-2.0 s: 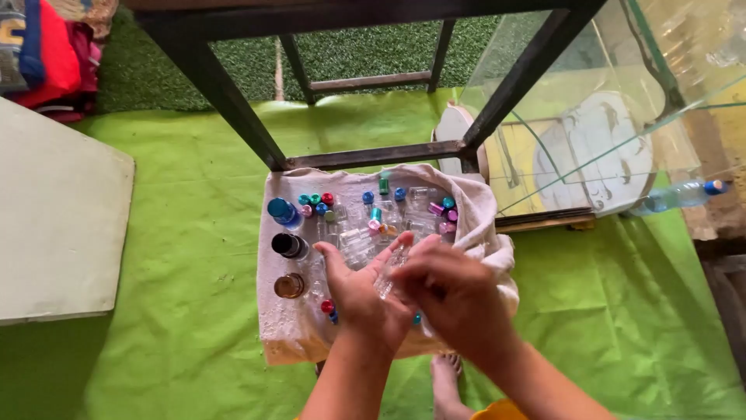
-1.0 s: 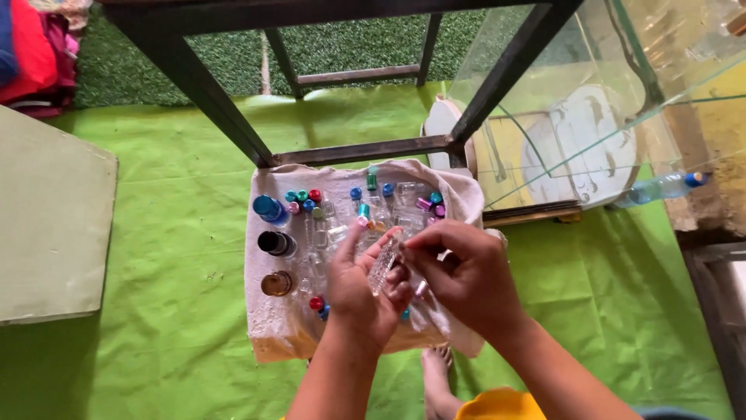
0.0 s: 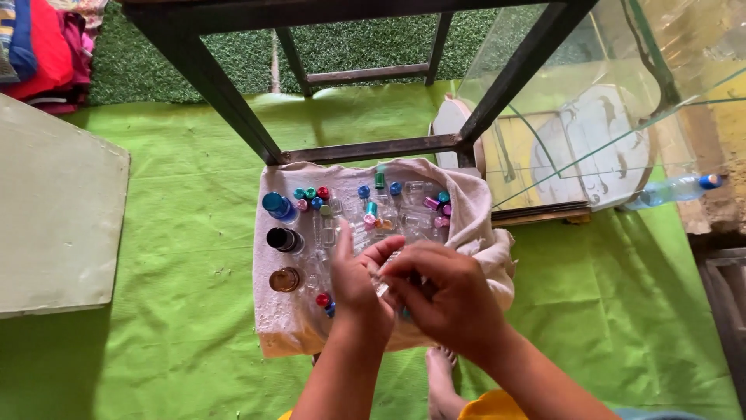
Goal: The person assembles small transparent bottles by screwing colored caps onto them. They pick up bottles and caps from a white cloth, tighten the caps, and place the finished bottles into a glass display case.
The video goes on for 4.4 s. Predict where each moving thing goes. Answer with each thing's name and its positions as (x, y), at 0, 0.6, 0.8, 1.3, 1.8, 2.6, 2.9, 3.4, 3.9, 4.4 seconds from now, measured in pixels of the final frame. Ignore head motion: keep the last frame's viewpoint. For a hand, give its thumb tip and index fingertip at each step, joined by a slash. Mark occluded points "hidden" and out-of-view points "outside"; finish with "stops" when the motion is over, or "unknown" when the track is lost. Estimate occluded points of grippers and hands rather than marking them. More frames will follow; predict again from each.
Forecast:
small clear glass bottle: (385, 278) (404, 262) (408, 256) hidden hidden (379, 263) (383, 263) (369, 260) (389, 254) (395, 253)
left hand: (338, 222)/(399, 241) (404, 231)/(420, 252) (401, 253)/(402, 237) (408, 261)/(425, 204) (445, 247)/(429, 271) (375, 225)/(374, 237) (370, 233)/(381, 237) (352, 232)/(363, 235) (431, 244)/(424, 229) (421, 241)/(424, 273)
right hand: (391, 278)/(387, 277) (410, 256)/(410, 254) (420, 244)/(417, 245) (427, 244)/(404, 246) (434, 235)/(414, 223) (419, 239)/(418, 255) (416, 263)/(409, 268) (396, 280)/(391, 273) (428, 230)/(420, 253) (423, 260)/(421, 254)

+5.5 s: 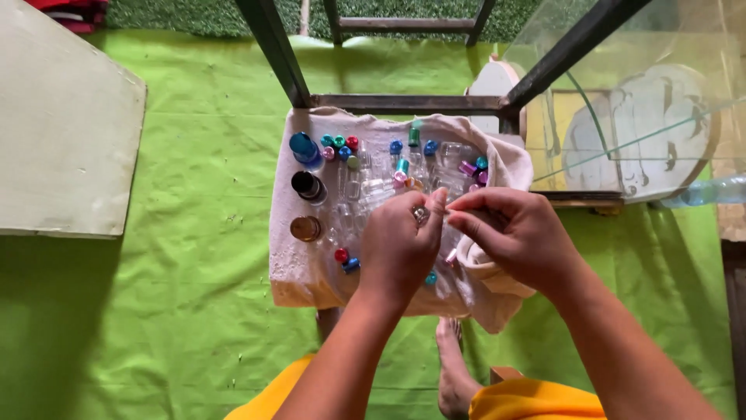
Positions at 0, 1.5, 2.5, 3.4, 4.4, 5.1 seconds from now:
small clear glass bottle: (420, 215) (406, 203) (434, 192) (435, 191) (455, 198) (430, 218)
white cloth: (400, 216) (396, 213) (401, 215) (400, 214) (412, 224) (405, 228)
left hand: (448, 191)/(438, 220) (377, 185)/(393, 189) (428, 182)/(417, 169) (419, 176)/(416, 171) (431, 184)/(427, 153) (411, 208)/(379, 140)
right hand: (448, 218)/(447, 212) (440, 215)/(432, 210) (464, 194)/(465, 198) (464, 205)/(469, 197) (484, 199)/(484, 187) (464, 226)/(461, 220)

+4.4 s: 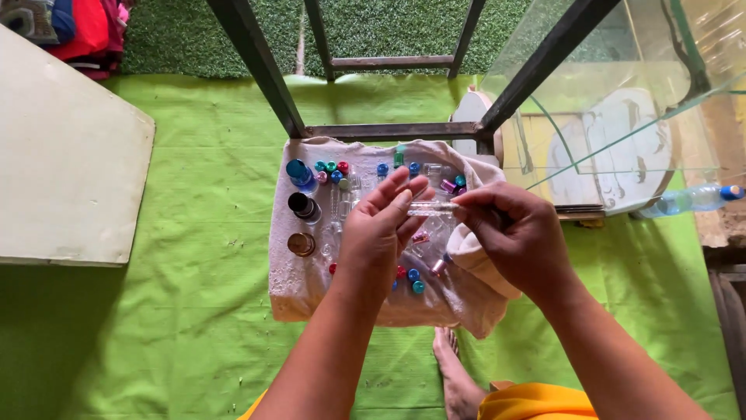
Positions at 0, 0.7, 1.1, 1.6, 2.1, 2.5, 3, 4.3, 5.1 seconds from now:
small clear glass bottle: (430, 209) (411, 228) (434, 229) (431, 206) (454, 216) (431, 239) (448, 228) (448, 216) (432, 207)
left hand: (409, 198)/(406, 172) (393, 220)/(364, 162) (423, 207)/(430, 229) (435, 198)/(404, 178) (481, 220)/(471, 192) (324, 177)/(396, 175) (335, 188)/(406, 187) (319, 189)/(397, 171) (425, 192)/(422, 208)
right hand: (454, 208)/(454, 198) (440, 234)/(438, 229) (453, 228)/(452, 217) (456, 220)/(448, 230) (452, 208)/(445, 185) (446, 227)/(438, 214) (470, 221)/(459, 213) (464, 209)/(458, 202) (462, 213)/(441, 198)

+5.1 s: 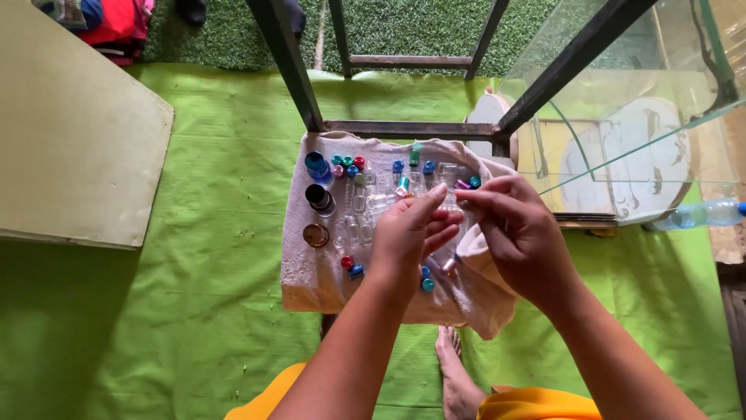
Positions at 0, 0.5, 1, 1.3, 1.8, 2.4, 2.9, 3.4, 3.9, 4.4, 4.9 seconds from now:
small clear glass bottle: (449, 203) (466, 222) (463, 226) (482, 222) (433, 182) (407, 209) hidden hidden hidden hidden hidden
blue metal bottle cap: (461, 256) (461, 256) (461, 256) (461, 256) (461, 256) (461, 256) (461, 256) (461, 256) (461, 255) (460, 252) (465, 219)
left hand: (444, 187)/(438, 204) (478, 230)/(471, 216) (448, 200)/(467, 252) (479, 222)/(466, 226) (440, 189)/(433, 194) (401, 174)/(402, 183) (417, 185)/(425, 195) (424, 188)/(432, 199) (424, 190)/(429, 202) (433, 199)/(435, 210) (463, 239)/(468, 214)
right hand: (479, 210)/(459, 194) (492, 201)/(469, 204) (495, 199)/(470, 191) (499, 203)/(470, 191) (567, 201)/(561, 194) (517, 235)/(500, 233) (484, 255)/(482, 249) (482, 257)/(478, 252) (478, 260)/(476, 255) (471, 267)/(466, 260) (475, 233)/(476, 228)

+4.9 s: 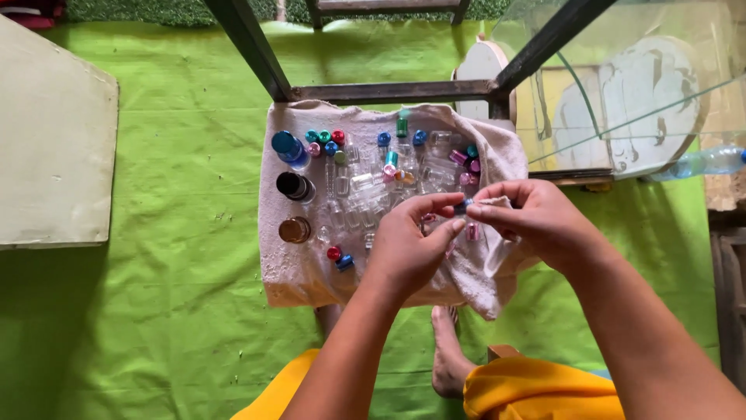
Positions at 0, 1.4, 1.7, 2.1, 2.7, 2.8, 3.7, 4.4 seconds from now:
blue metal bottle cap: (462, 208) (432, 202) (439, 207) (433, 211) (423, 206) (418, 205) (434, 202) (443, 197)
left hand: (459, 226)/(463, 196) (441, 206)/(442, 188) (451, 212)/(452, 202) (423, 187)/(429, 244) (448, 201)/(445, 196) (444, 196)/(443, 194) (421, 187)/(429, 196) (441, 189)/(440, 191)
right hand: (472, 216)/(472, 210) (448, 211)/(460, 189) (453, 204)/(464, 187) (440, 209)/(446, 199) (440, 205)/(438, 186) (445, 203)/(440, 183) (452, 204)/(446, 194) (455, 198)/(453, 191)

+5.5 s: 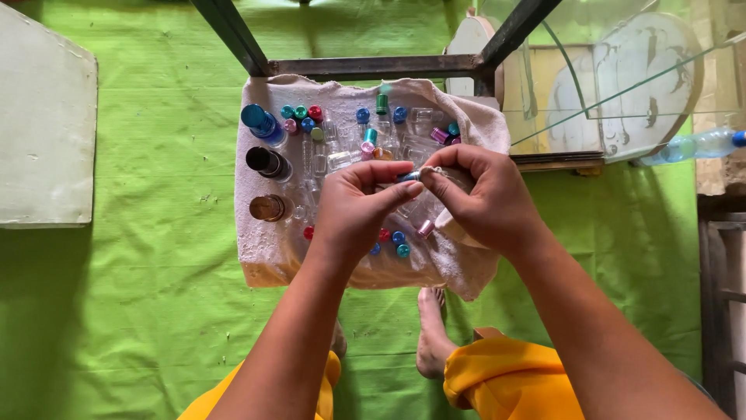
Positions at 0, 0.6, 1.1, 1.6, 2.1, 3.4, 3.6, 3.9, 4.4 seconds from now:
blue metal bottle cap: (408, 177) (409, 172) (417, 180) (416, 179) (423, 165) (422, 171) (424, 168) (408, 182) (416, 182)
left hand: (425, 184)/(416, 164) (396, 152)/(410, 183) (415, 193)/(422, 173) (408, 172)/(418, 162) (415, 160)/(386, 135) (410, 177)/(423, 152) (414, 166)/(420, 159) (404, 155)/(415, 208) (430, 190)/(421, 159)
right hand: (424, 178)/(422, 171) (428, 176)/(421, 165) (438, 178)/(427, 168) (428, 182)/(421, 169) (440, 170)/(429, 158) (444, 173)/(431, 161) (441, 171)/(431, 156) (425, 179)/(413, 166) (432, 184)/(422, 170)

